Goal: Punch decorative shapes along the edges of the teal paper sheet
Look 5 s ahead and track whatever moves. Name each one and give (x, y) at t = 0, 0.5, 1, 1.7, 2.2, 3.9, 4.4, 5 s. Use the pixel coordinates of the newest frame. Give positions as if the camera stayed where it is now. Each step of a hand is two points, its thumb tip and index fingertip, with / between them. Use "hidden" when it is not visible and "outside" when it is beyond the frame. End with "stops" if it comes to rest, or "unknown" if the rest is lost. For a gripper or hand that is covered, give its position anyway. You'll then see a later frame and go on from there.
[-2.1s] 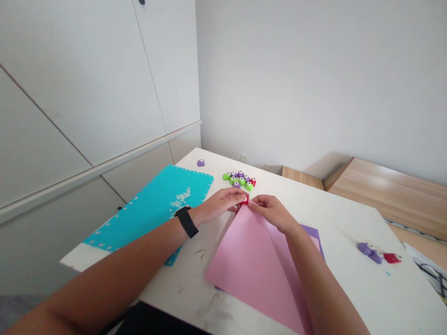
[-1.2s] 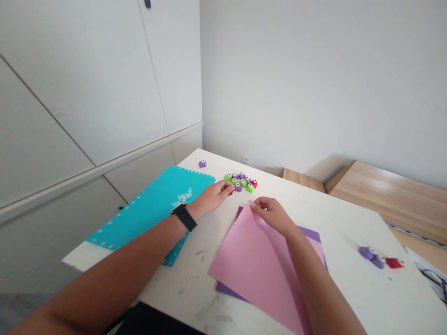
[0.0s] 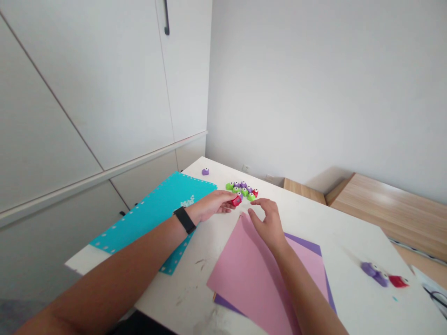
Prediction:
red craft punch: (237, 200) (242, 207) (243, 207) (243, 206) (245, 205) hidden (230, 202) (234, 202)
left hand: (239, 194)/(240, 201) (245, 200)/(248, 203) (245, 201)/(248, 204) (246, 200)/(249, 203) (247, 201)/(250, 202) unknown
right hand: (253, 211)/(251, 204) (251, 210)/(249, 209) (251, 211)/(248, 208) (251, 210)/(249, 207) (250, 208)/(248, 206) (189, 200)/(184, 200) (296, 207)/(297, 207) (391, 296)/(394, 288)

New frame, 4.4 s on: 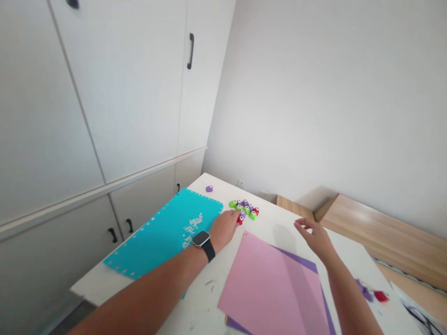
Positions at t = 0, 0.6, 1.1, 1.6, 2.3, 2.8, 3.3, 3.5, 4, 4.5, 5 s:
purple craft punch: (367, 295) (367, 295) (379, 288) (284, 236) (266, 242) (261, 238) (262, 240) (254, 236) (262, 250) (258, 247) (261, 245)
pink paper sheet: (274, 288) (274, 288) (285, 295) (287, 296) (297, 304) (294, 307) (297, 304) stops
left hand: (242, 224)/(243, 218) (253, 243)/(254, 230) (262, 240)/(255, 240) (265, 253)/(264, 243) (269, 252)/(274, 240) (267, 248)/(263, 233) (264, 240)/(267, 236) (265, 243)/(263, 236) (270, 260)/(275, 248) (267, 259)/(263, 248) (270, 257)/(265, 245)
right hand: (298, 226)/(298, 227) (380, 310)/(382, 303) (372, 287)/(372, 282) (287, 244)/(283, 235) (267, 250)/(264, 243) (272, 254)/(274, 261) (277, 246)/(278, 256) (278, 245)/(281, 256) (278, 246)/(278, 254) (281, 245)/(279, 251) (280, 248)/(280, 255)

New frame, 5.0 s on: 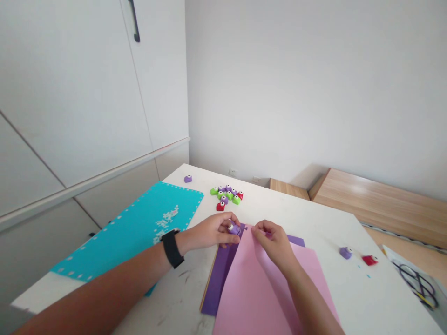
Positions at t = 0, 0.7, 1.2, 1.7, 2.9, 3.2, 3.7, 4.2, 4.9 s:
purple craft punch: (234, 229) (238, 232) (245, 231) (244, 228) (244, 226) (242, 227) (243, 223) (218, 202) (208, 203)
left hand: (240, 241)/(240, 228) (244, 246)/(239, 230) (244, 233)/(250, 229) (245, 236)/(249, 225) (247, 232)/(250, 225) (247, 232)/(249, 228) (246, 226)/(250, 222) (225, 201)/(226, 205) (216, 203)/(213, 202)
right hand: (255, 229)/(256, 236) (255, 233)/(254, 239) (258, 228)/(256, 235) (258, 227)/(255, 229) (256, 227)/(253, 229) (255, 228)/(251, 230) (258, 224)/(255, 226) (257, 225)/(254, 228) (251, 230)/(247, 228)

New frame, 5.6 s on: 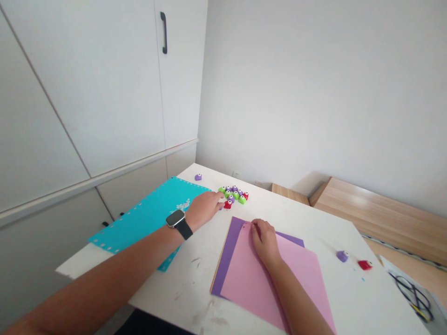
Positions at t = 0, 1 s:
left hand: (225, 205)/(224, 201) (208, 234)/(212, 238)

